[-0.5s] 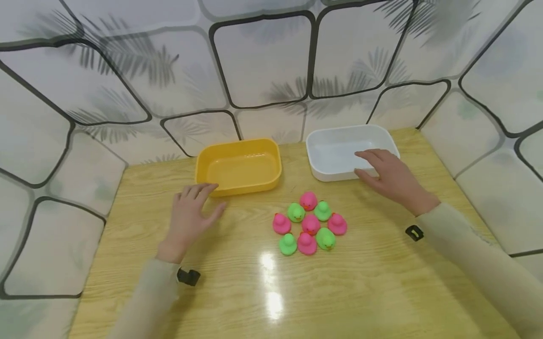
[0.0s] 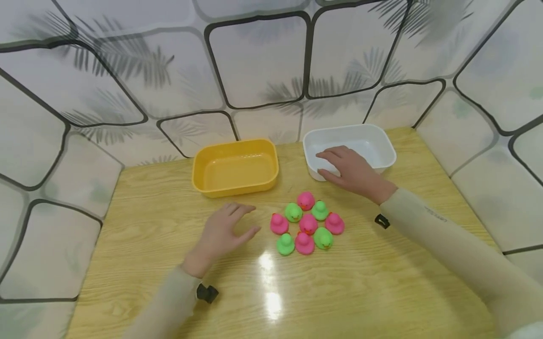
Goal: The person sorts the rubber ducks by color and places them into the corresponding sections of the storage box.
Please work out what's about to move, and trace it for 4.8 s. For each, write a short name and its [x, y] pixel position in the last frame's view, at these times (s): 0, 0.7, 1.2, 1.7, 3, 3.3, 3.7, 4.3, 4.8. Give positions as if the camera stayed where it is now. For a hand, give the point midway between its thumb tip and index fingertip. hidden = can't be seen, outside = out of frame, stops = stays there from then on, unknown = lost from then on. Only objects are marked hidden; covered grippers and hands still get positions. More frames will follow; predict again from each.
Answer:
pink rubber duck: [305, 244] [305, 244] [305, 244] [305, 244] [307, 241] [304, 237] [290, 224] [253, 190] [235, 174]
left hand: [258, 218] [286, 236] [292, 240] [302, 240] [305, 235] [302, 232] [287, 219] [252, 187] [233, 171]
right hand: [319, 165] [291, 163] [281, 162] [275, 161] stops

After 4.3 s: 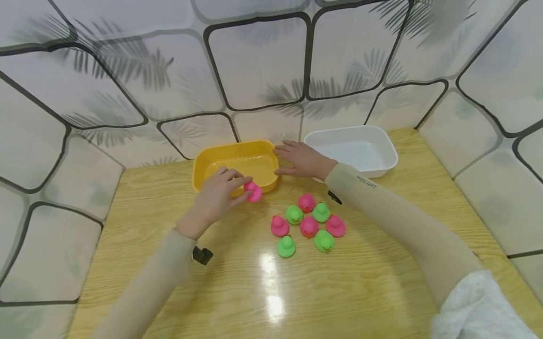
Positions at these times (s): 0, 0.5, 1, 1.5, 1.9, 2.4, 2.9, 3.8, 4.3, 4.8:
pink rubber duck: [253, 192] [234, 176] stops
left hand: [252, 189] [233, 172] [232, 174] [242, 178] [259, 189] [288, 208] [315, 225] [337, 223] [341, 222] [340, 227]

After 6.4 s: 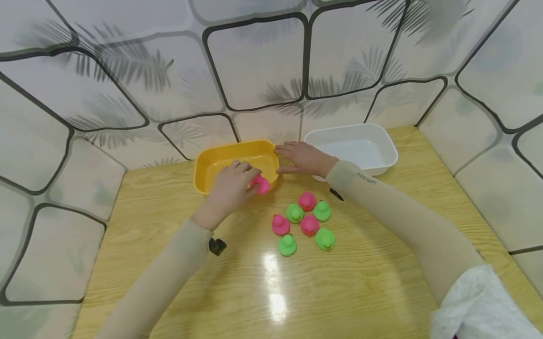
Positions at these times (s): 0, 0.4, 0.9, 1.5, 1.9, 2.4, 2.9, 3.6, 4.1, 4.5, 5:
pink rubber duck: [261, 185] [251, 175] [251, 174] [252, 179] stops
pink rubber duck: [281, 225] [281, 225] [281, 225] [281, 225] [281, 225] [281, 225] [281, 225] [282, 225] [274, 225] [265, 222] [252, 210]
left hand: [259, 180] [250, 171] [250, 169] [257, 185] [264, 197] [277, 210] [284, 217] [285, 220] [275, 221] [265, 218] [253, 206]

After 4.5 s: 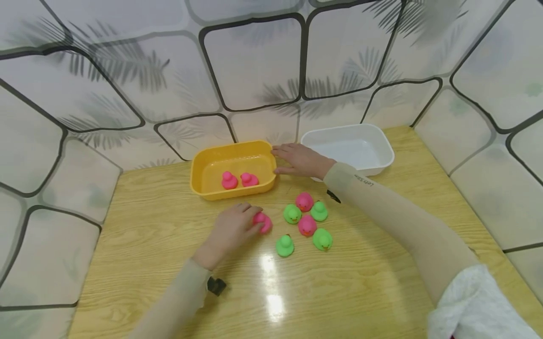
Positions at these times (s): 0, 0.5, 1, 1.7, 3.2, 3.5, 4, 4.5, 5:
pink rubber duck: [263, 223] [250, 210] [237, 189] [211, 175] stops
left hand: [263, 218] [250, 207] [237, 185] [212, 172] [246, 197] [261, 206] [282, 216] [298, 222] [310, 227]

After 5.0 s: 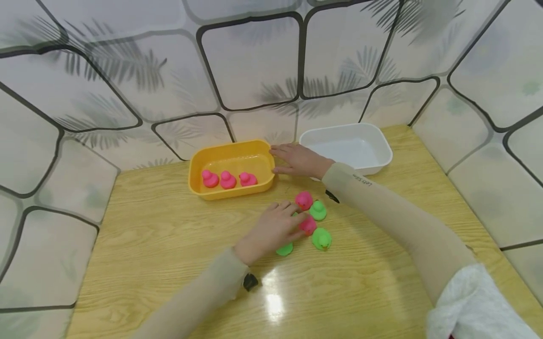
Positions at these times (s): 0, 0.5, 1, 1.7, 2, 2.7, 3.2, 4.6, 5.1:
pink rubber duck: [309, 226] [309, 226] [309, 228] [305, 224] [292, 213] [266, 176] [243, 160] [243, 167] [243, 167]
left hand: [308, 226] [311, 229] [311, 229] [306, 227] [294, 216] [266, 177] [246, 162] [269, 189] [297, 202]

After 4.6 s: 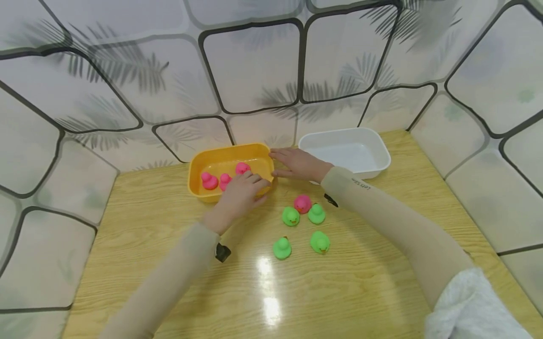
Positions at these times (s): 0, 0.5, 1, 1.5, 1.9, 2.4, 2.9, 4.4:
pink rubber duck: [302, 204] [302, 204] [302, 204] [306, 201] [308, 203] [297, 208] [280, 203] [225, 166]
left hand: [269, 191] [296, 204] [305, 203] [305, 201] [305, 204] [294, 209] [279, 204] [223, 166]

